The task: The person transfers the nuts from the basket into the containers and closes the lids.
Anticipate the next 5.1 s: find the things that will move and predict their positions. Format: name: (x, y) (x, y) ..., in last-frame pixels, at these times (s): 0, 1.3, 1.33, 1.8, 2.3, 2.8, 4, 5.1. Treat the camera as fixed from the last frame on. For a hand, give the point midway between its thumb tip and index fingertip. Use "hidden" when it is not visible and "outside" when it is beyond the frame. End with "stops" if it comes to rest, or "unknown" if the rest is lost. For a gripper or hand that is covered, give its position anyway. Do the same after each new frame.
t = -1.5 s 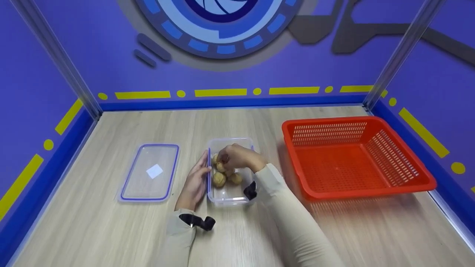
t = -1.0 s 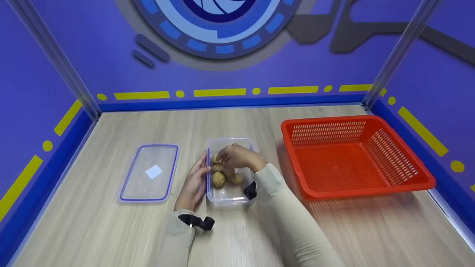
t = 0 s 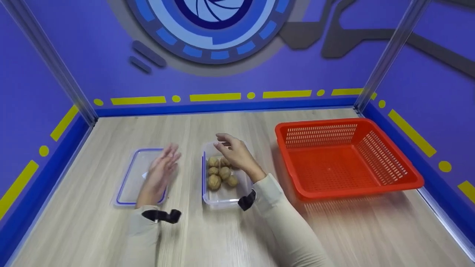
clear plastic lid with blue rim: (142, 176) (142, 176) (142, 176) (150, 178) (149, 182) (148, 176) (200, 163) (227, 151)
left hand: (174, 153) (124, 172) (124, 172) (126, 177) (129, 178) (128, 171) (179, 161) (204, 153)
right hand: (218, 142) (186, 169) (184, 170) (181, 180) (180, 181) (179, 178) (228, 156) (254, 149)

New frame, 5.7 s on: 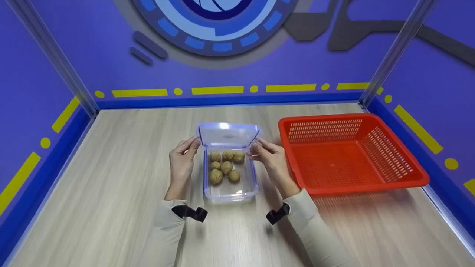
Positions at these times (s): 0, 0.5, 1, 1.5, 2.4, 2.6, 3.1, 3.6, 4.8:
clear plastic lid with blue rim: (228, 136) (228, 147) (229, 151) (230, 157) (230, 162) stops
left hand: (202, 142) (202, 146) (204, 147) (207, 151) (208, 157) stops
right hand: (256, 145) (257, 146) (257, 145) (255, 150) (254, 154) stops

